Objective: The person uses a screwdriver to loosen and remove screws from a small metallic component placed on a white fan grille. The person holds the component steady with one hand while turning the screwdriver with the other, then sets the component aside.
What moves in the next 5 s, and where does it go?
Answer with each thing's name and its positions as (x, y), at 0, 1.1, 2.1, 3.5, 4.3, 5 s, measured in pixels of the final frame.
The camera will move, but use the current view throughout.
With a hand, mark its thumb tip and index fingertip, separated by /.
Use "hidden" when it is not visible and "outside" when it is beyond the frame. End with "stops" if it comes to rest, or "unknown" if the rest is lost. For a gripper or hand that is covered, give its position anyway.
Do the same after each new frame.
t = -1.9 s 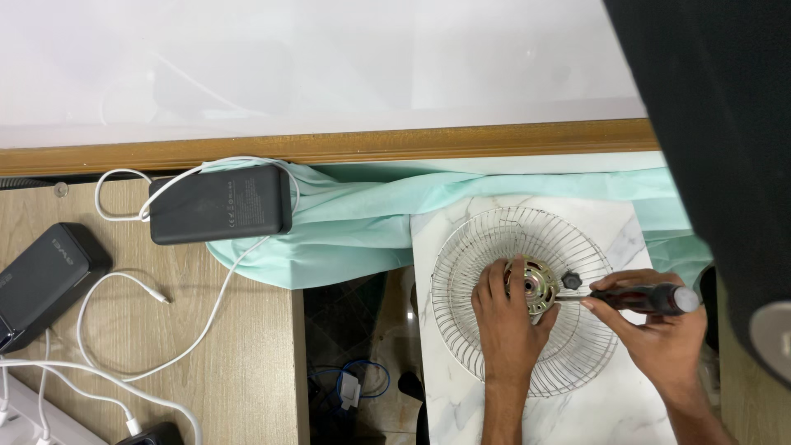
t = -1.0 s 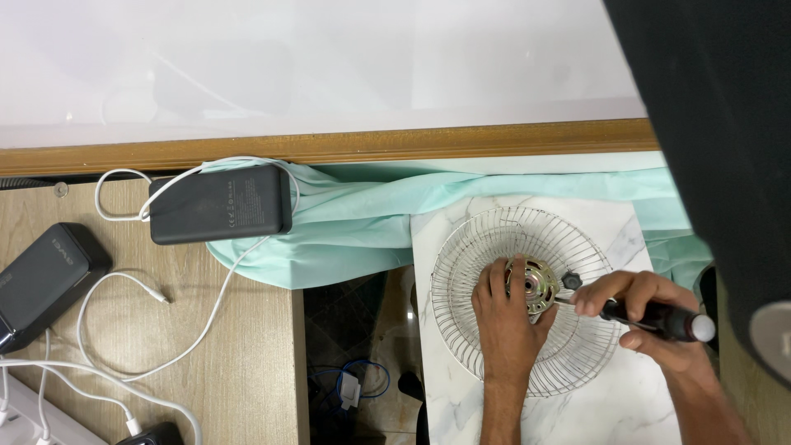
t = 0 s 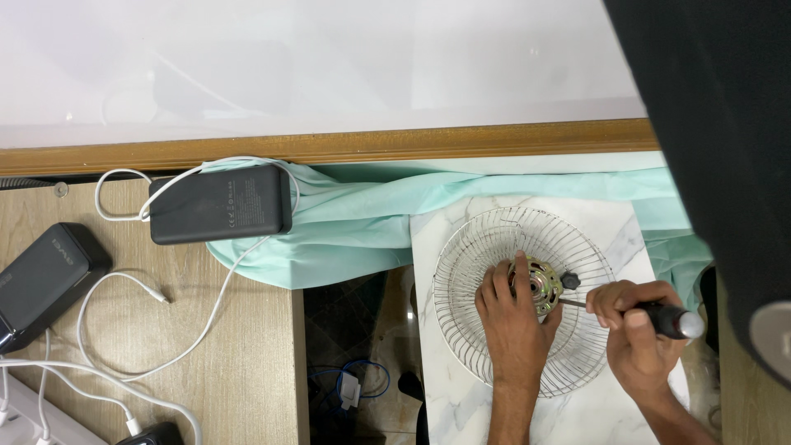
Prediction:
black and red screwdriver: (643, 316) (640, 295) (632, 323) (633, 282) (642, 293) (648, 318)
right hand: (633, 310)/(624, 312) (615, 292)/(624, 284) (599, 328)/(616, 339) (635, 295)/(630, 268) (613, 278)/(620, 299) (632, 331)/(646, 332)

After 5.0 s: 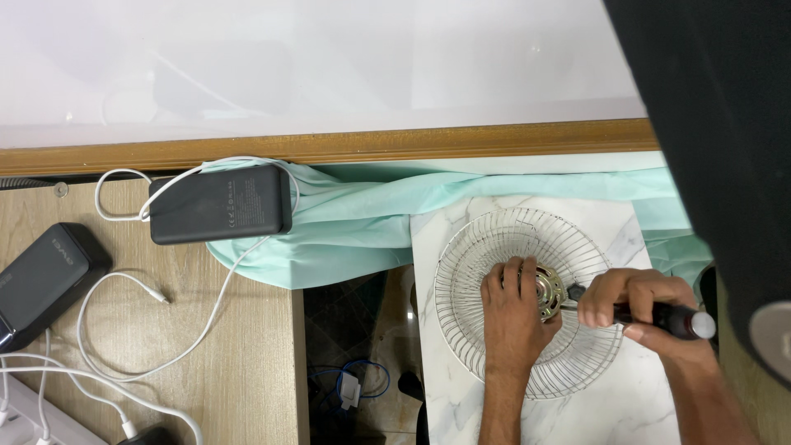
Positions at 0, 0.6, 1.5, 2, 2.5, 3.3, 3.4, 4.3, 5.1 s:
black and red screwdriver: (648, 316) (650, 316) (649, 319) (632, 333) (651, 328) (659, 322) (656, 329) (648, 313) (645, 318)
right hand: (632, 330)/(646, 331) (630, 287)/(635, 315) (619, 297)/(627, 331) (608, 358)/(614, 362) (617, 300)/(633, 330) (633, 325)/(657, 340) (625, 326)/(650, 346) (621, 300)/(619, 316) (634, 322)/(623, 326)

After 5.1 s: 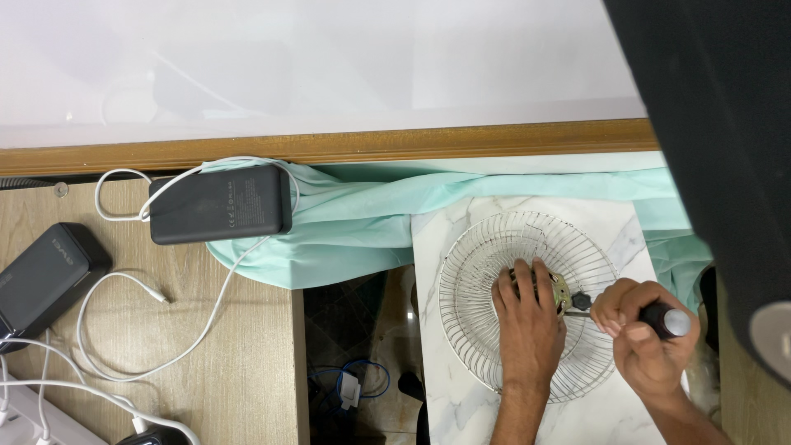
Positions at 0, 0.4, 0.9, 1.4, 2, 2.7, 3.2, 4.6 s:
black and red screwdriver: (645, 318) (654, 314) (634, 319) (627, 323) (630, 329) (634, 307) (631, 315) (614, 311)
left hand: (552, 318)/(532, 261) (536, 310)/(533, 261) (541, 305)/(533, 258) (539, 308)/(533, 261) (539, 308)/(534, 260) (538, 312)/(532, 261) (540, 311)/(531, 261) (552, 315)/(532, 259)
right hand: (634, 322)/(623, 326) (631, 310)/(641, 331) (602, 310)/(604, 319) (591, 321)/(604, 315) (599, 327)/(609, 337) (627, 332)/(630, 295) (603, 317)/(636, 299) (597, 324)/(607, 291)

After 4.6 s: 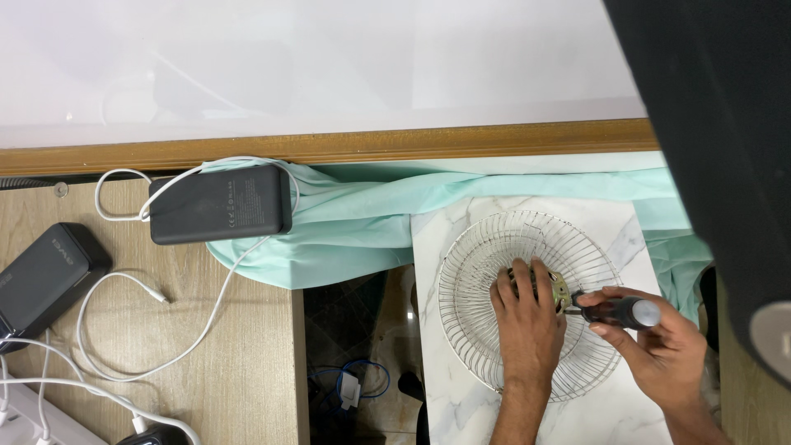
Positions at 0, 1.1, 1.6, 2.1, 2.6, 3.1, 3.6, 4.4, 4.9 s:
black and red screwdriver: (614, 311) (637, 305) (642, 307) (646, 315) (644, 310) (633, 315) (643, 318) (671, 318) (669, 306)
round brass-colored fan motor: (541, 294) (540, 295) (540, 294) (539, 294) (540, 294) (540, 295) (540, 295) (537, 294) (523, 290)
left hand: (552, 315)/(532, 260) (547, 320)/(532, 261) (550, 321)/(531, 261) (552, 320)/(531, 262) (546, 319)/(533, 260) (546, 322)/(538, 261) (546, 326)/(537, 262) (551, 321)/(532, 259) (539, 301)/(503, 259)
right hand: (597, 325)/(607, 292) (617, 328)/(618, 282) (610, 329)/(614, 288) (606, 323)/(622, 295) (615, 325)/(630, 295) (614, 334)/(616, 290) (623, 333)/(622, 292) (675, 323)/(682, 305) (723, 296)/(699, 295)

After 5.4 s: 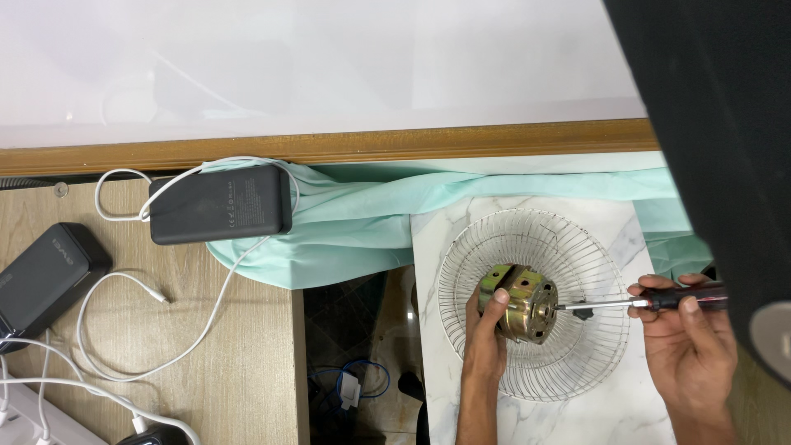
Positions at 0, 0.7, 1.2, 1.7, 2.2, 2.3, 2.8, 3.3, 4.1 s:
black and red screwdriver: (655, 300) (654, 300) (640, 297) (624, 324) (618, 340) (637, 336) (661, 356) (630, 345) (627, 337)
round brass-colored fan motor: (518, 303) (521, 302) (524, 302) (536, 301) (540, 294) stops
left hand: (503, 293)/(504, 273) (547, 324)/(515, 269) (547, 335)/(501, 273) (546, 342)/(502, 280) (553, 338)/(505, 282) (551, 341)/(505, 282) (550, 338)/(503, 281) (556, 335)/(505, 279) (555, 334)/(505, 279)
right hand: (691, 300)/(680, 293) (679, 305)/(687, 290) (619, 302)/(637, 275) (596, 331)/(617, 298) (588, 349)/(608, 313) (609, 346)/(627, 309) (636, 359)/(654, 328) (606, 355)/(619, 320) (596, 360)/(612, 311)

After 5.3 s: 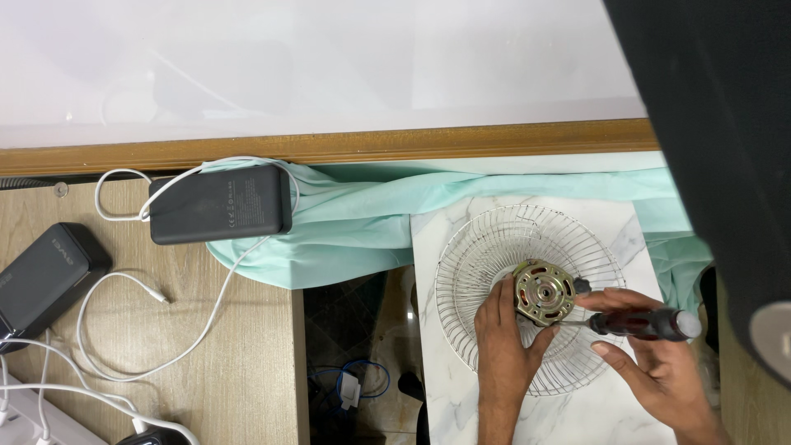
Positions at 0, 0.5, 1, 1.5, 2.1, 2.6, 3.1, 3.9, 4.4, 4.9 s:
black and red screwdriver: (633, 324) (618, 329) (622, 345) (590, 346) (612, 345) (616, 370) (603, 357) (602, 366) (638, 328) (604, 351)
right hand: (602, 351)/(612, 302) (601, 348)/(600, 311) (591, 355)/(591, 323) (562, 354)/(573, 323) (582, 353)/(586, 323) (577, 401)/(590, 371) (554, 349)/(589, 358) (560, 401)/(594, 373) (613, 317)/(614, 330) (561, 359)/(594, 362)

